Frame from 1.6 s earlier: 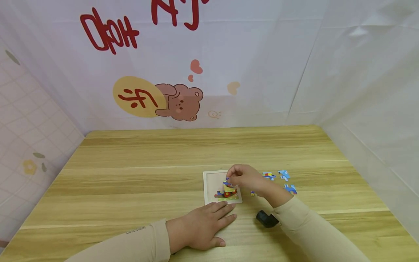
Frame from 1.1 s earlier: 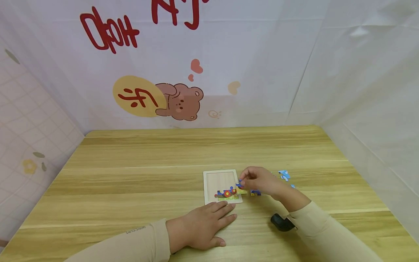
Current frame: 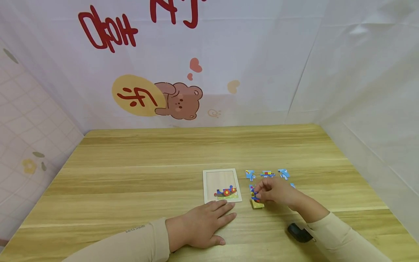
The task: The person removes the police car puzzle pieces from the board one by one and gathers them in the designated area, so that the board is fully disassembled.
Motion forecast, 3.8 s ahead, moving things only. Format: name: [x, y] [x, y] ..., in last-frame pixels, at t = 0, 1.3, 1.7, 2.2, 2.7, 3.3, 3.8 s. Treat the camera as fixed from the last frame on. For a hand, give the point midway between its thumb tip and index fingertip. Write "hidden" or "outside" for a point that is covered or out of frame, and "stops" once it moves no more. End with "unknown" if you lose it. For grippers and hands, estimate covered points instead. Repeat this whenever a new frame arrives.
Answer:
right hand: [257, 197] [258, 203] [258, 203] [258, 203] [257, 202] [243, 189] [230, 189]

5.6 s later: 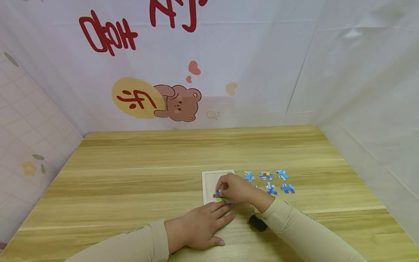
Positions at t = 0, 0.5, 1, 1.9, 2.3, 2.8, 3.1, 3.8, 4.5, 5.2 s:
red, blue and green edge puzzle piece: [220, 195] [220, 195] [228, 188] [261, 190] [270, 198] [277, 207] stops
right hand: [219, 196] [220, 195] [228, 186] [261, 188] [270, 197] [276, 206] [278, 207] [275, 207] [276, 207] [274, 201]

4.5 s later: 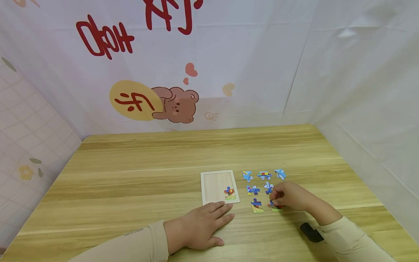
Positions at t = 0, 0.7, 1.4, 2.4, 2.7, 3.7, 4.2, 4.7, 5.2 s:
blue, orange and green corner puzzle piece: [230, 193] [230, 193] [230, 193] [230, 193] [230, 193] [229, 193] [229, 193] [229, 191] [244, 185]
right hand: [274, 206] [273, 200] [253, 187] [230, 189] [229, 191] [228, 193] [229, 192] [229, 190] [244, 182]

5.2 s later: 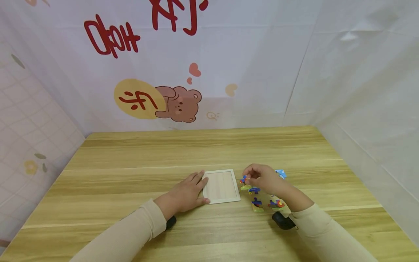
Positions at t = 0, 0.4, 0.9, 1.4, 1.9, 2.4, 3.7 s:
blue, orange and green corner puzzle piece: [245, 183] [263, 183] [281, 187] [291, 198] [295, 203] stops
right hand: [245, 181] [262, 180] [281, 184] [290, 194] [295, 199] stops

